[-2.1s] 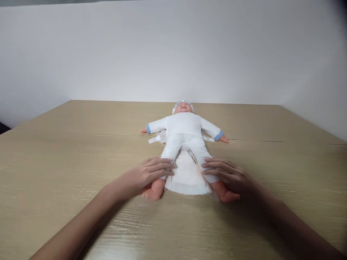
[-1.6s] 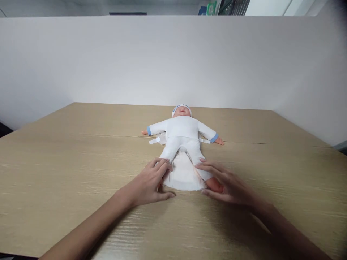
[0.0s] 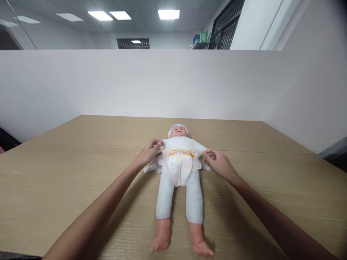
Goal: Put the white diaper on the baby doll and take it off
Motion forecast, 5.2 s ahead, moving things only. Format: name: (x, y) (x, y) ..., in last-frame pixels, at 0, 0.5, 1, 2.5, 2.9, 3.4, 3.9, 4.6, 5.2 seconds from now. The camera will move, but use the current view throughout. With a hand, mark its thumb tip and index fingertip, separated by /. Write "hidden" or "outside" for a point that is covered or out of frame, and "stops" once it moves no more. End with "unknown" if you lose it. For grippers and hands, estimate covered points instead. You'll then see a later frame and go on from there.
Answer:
white diaper: (180, 166) (181, 170) (182, 171) (174, 171) (174, 172) (175, 171) (177, 169) (178, 172) (177, 168)
left hand: (164, 142)/(164, 145) (198, 162)/(195, 153) (197, 165)/(194, 153) (153, 168)/(148, 168) (150, 161)/(146, 169) (154, 149)/(151, 160) (164, 149)/(161, 158) (169, 152)/(167, 152) (171, 172)/(171, 175)
right hand: (201, 153)/(203, 156) (206, 166)/(211, 167) (206, 159)/(214, 167) (161, 164)/(165, 158) (161, 162)/(162, 159) (164, 163)/(162, 166) (168, 154)/(172, 152) (174, 154)/(181, 157) (180, 184)/(182, 182)

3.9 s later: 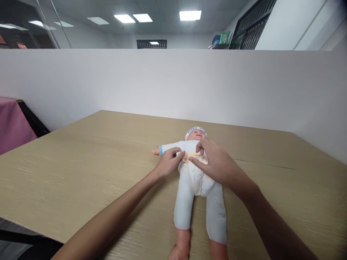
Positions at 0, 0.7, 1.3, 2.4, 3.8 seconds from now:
white diaper: (198, 175) (200, 178) (206, 179) (200, 172) (201, 176)
left hand: (186, 151)/(181, 161) (189, 155)/(186, 155) (197, 179)/(195, 181) (196, 185)/(191, 187) (195, 180)/(190, 181)
right hand: (190, 158)/(194, 156) (195, 158)/(203, 162) (208, 193)/(211, 191) (203, 196)/(201, 190) (210, 185)/(211, 186)

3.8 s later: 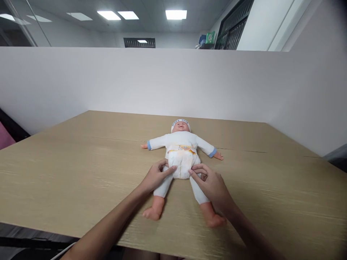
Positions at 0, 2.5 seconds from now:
baby doll in white outfit: (182, 149) outside
white diaper: (182, 162) outside
right hand: (190, 170)/(192, 171) outside

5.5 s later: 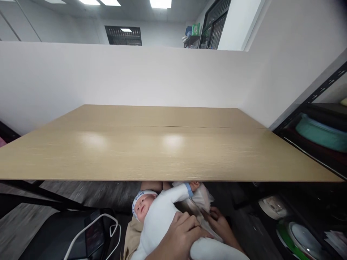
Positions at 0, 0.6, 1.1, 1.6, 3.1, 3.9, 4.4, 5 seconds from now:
baby doll in white outfit: (165, 227) (166, 231) (167, 230) (166, 230) (175, 231) (187, 186) (181, 163) (175, 134)
white diaper: (200, 206) (197, 209) (191, 201) (187, 205) hidden hidden (184, 196) hidden
left hand: outside/(209, 241) (209, 243)/(201, 240) (209, 242)/(202, 241) (207, 240)/(202, 242) unknown
right hand: (206, 213)/(197, 215) (199, 178)/(199, 177) (195, 202)/(199, 191) (190, 202)/(193, 188) (191, 210)/(176, 190) (211, 171)/(215, 172) (201, 155)/(202, 153) (191, 130)/(193, 128)

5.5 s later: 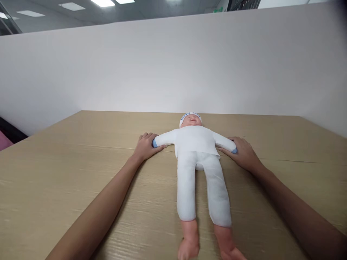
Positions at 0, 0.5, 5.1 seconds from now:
left hand: (166, 146)/(160, 138) (153, 146)/(151, 142) outside
right hand: (220, 148)/(226, 142) (238, 154)/(241, 146) unknown

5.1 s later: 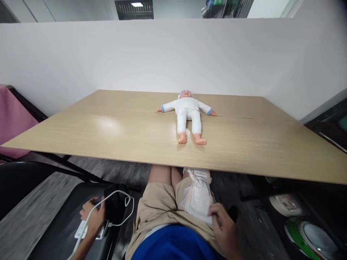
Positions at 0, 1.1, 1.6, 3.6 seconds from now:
white diaper: (196, 195) (198, 195) (198, 195) (190, 157)
left hand: (104, 201)/(99, 201) (108, 194)/(104, 203) (125, 218)/(125, 223) (178, 174)/(184, 172)
right hand: (212, 214)/(210, 218) (212, 197)/(213, 198) (210, 195)/(212, 197) (182, 165)/(179, 148)

